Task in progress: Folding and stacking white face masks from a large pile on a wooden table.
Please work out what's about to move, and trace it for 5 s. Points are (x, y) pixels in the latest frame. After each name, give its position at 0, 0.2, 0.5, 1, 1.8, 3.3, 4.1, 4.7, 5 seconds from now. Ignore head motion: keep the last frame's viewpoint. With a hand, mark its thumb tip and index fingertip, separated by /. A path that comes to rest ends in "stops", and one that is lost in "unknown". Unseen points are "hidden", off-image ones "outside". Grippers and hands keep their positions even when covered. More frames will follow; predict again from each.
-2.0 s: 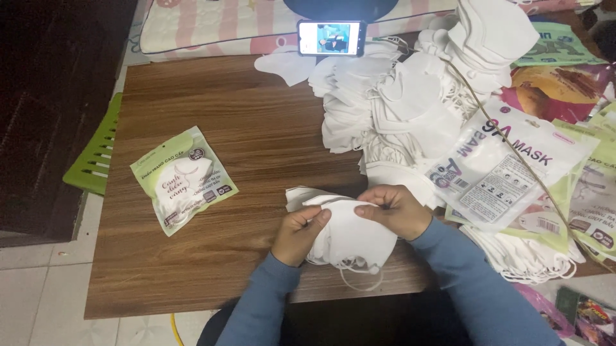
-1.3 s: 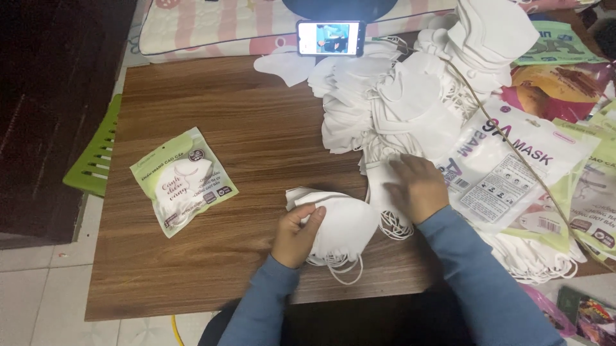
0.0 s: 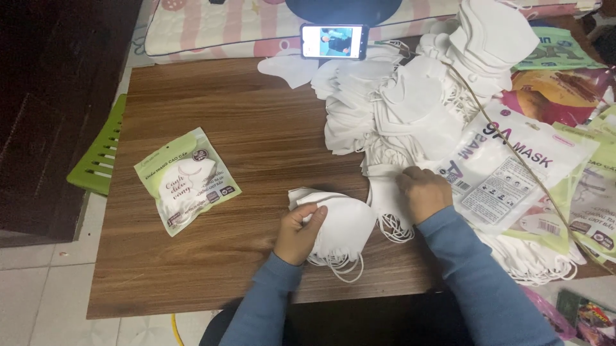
white face mask: (389, 194) (388, 195) (390, 193) (393, 192) (363, 228) (347, 226) hidden hidden hidden
white face mask: hidden hidden hidden hidden (398, 174) (392, 186) (359, 231) (352, 230) (345, 227)
right hand: (404, 184)/(402, 183) (406, 183)/(405, 184) (409, 180)/(407, 175) (413, 177)/(414, 173) (369, 203)/(367, 200) (408, 170)/(406, 165) (358, 211)/(354, 207) (362, 200)/(361, 194) (394, 191)/(395, 167)

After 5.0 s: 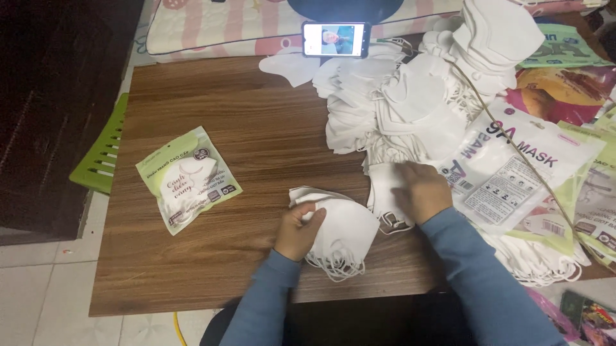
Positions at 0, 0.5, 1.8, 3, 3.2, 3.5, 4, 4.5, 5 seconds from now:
stack of folded white masks: (343, 231) (344, 231) (329, 229) (342, 226) (342, 227) (341, 226) (339, 224) (331, 233) (331, 235)
white face mask: (386, 187) (386, 191) (369, 229) (344, 223) (344, 223) (341, 223) (337, 221) hidden hidden
white face mask: hidden hidden hidden (384, 189) (384, 189) (386, 191) (395, 185) (363, 230) (359, 235)
left hand: (320, 209)/(322, 208) (327, 207)/(328, 205) (327, 204)/(333, 202) (324, 203)/(329, 199) (321, 202)/(328, 199) (322, 203)/(327, 199) (320, 202)/(326, 199) (332, 206)/(336, 201) (340, 212)/(340, 204)
right hand: (396, 191)/(397, 167) (401, 188)/(399, 170) (379, 203)/(379, 195) (386, 185)/(390, 171) (399, 191)/(395, 170) (401, 188)/(397, 171) (419, 164)/(420, 160) (363, 209)/(360, 203) (356, 213)/(353, 208)

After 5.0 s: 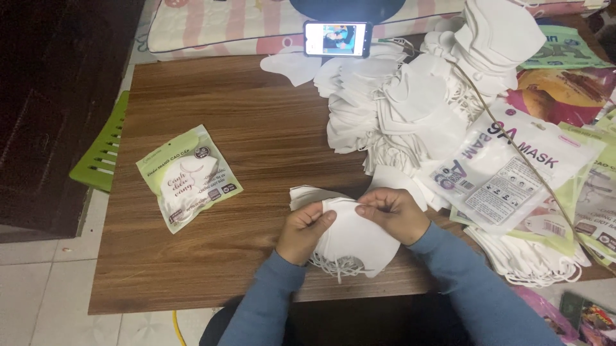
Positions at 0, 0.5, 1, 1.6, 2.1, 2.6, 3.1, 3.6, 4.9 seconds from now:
stack of folded white masks: (332, 235) (343, 229) (343, 229) (333, 231) (334, 237) (338, 236) (346, 230) (261, 177) (319, 209)
loose stack of white masks: (301, 194) (301, 194) (301, 194) (301, 194) (301, 194) (301, 194) (301, 194) (316, 223) (380, 199)
white face mask: (360, 235) (348, 225) (348, 225) hidden hidden hidden hidden hidden hidden
white face mask: (395, 180) (385, 192) (384, 195) (381, 228) (365, 236) (364, 236) (349, 228) (259, 174) (320, 207)
left hand: (341, 212)/(341, 204) (329, 207)/(332, 201) (327, 206)/(329, 200) (331, 207)/(334, 201) (342, 212)/(343, 204) (345, 216)/(347, 207) (338, 215)/(333, 191) (246, 178)/(238, 166) (309, 203)/(319, 198)
right hand: (357, 213)/(354, 208) (383, 188)/(389, 169) (393, 184)/(392, 173) (380, 203)/(379, 193) (356, 214)/(355, 209) (355, 216)/(354, 211) (350, 223)/(350, 204) (314, 223)/(329, 186) (388, 197)/(399, 174)

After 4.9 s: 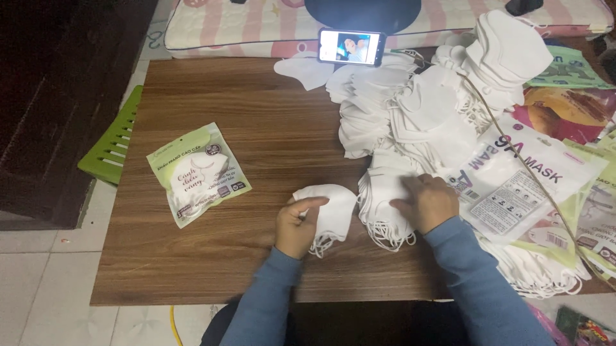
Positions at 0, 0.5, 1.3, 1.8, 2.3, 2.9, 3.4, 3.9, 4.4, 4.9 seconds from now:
stack of folded white masks: (327, 211) (327, 213) (329, 222) (337, 226) (332, 226) (338, 226) (339, 225) (314, 207) (325, 213) (327, 217)
loose stack of white masks: (389, 204) (390, 178) stops
white face mask: (391, 195) (396, 194) (363, 223) (356, 230) (358, 226) (362, 231) (360, 235) (320, 209) (331, 214) (332, 217)
white face mask: hidden hidden hidden hidden hidden hidden hidden (388, 195) (389, 196) (389, 222)
left hand: (317, 205)/(328, 200) (316, 207)/(327, 201) (337, 205)/(341, 201) (343, 209)/(347, 210) (339, 203)/(342, 205) (335, 205)/(347, 216) (339, 208)/(348, 217) (302, 192)/(308, 192) (310, 195)/(318, 199) (317, 197)/(320, 199)
right hand: (394, 203)/(405, 182) (407, 190)/(409, 178) (377, 205)/(375, 193) (362, 205)/(363, 199) (377, 197)/(375, 194) (373, 204)/(372, 204) (364, 209)/(363, 206) (390, 194)/(397, 176) (405, 191)/(402, 188) (396, 195)/(395, 190)

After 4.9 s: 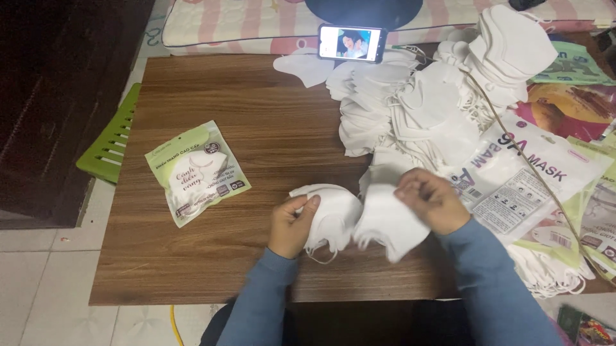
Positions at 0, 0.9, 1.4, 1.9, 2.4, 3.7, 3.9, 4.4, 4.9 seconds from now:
stack of folded white masks: (327, 216) (332, 229) (330, 228) (332, 229) (327, 217) (333, 229) (333, 229) (337, 230) (342, 228)
white face mask: (390, 221) (365, 237) (361, 236) (360, 237) (332, 218) hidden hidden hidden hidden
white face mask: hidden hidden hidden hidden (388, 193) (355, 231) (355, 231) (354, 233) (347, 227)
left hand: (317, 196)/(320, 197) (337, 206)/(343, 209) (331, 202)/(342, 211) (344, 213)/(345, 208) (314, 200)/(318, 196) (330, 206)/(337, 205) (329, 204)/(338, 205) (341, 213)/(343, 209) (332, 207)/(335, 205)
right hand: (397, 194)/(396, 189) (362, 209)/(363, 208) (360, 208)/(361, 206) (357, 209)/(357, 206) (395, 188)/(399, 175) (357, 213)/(359, 207) (357, 213)/(359, 208) (355, 215)/(357, 209) (397, 192)/(404, 172)

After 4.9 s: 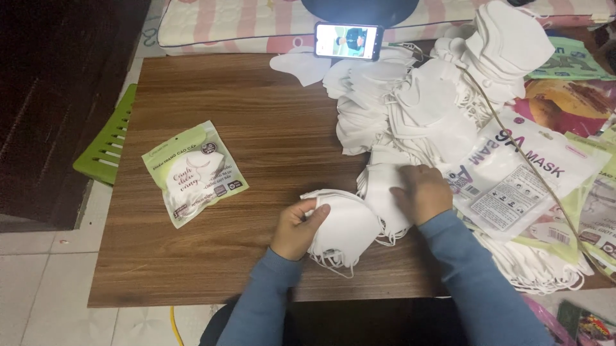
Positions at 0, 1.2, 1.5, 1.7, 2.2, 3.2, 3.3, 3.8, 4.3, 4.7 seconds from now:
white face mask: (387, 191) (357, 228) (356, 230) (355, 231) (341, 221) hidden hidden hidden hidden hidden
white face mask: hidden hidden hidden hidden (387, 189) (400, 188) (389, 202) (358, 228) (355, 233) (349, 227)
left hand: (330, 206)/(333, 204) (331, 205)/(335, 202) (333, 205)/(338, 203) (339, 209)/(341, 205) (331, 207)/(333, 202) (327, 198)/(325, 197) (329, 198)/(327, 197) (333, 204)/(336, 202) (343, 212)/(343, 206) (334, 206)/(334, 205)
right hand: (395, 190)/(402, 170) (358, 209)/(360, 203) (355, 210)/(357, 206) (352, 211)/(355, 205) (393, 184)/(397, 167) (406, 182)/(408, 165) (389, 198)/(390, 181) (361, 222)/(367, 212) (357, 225)/(364, 217) (391, 189)/(398, 169)

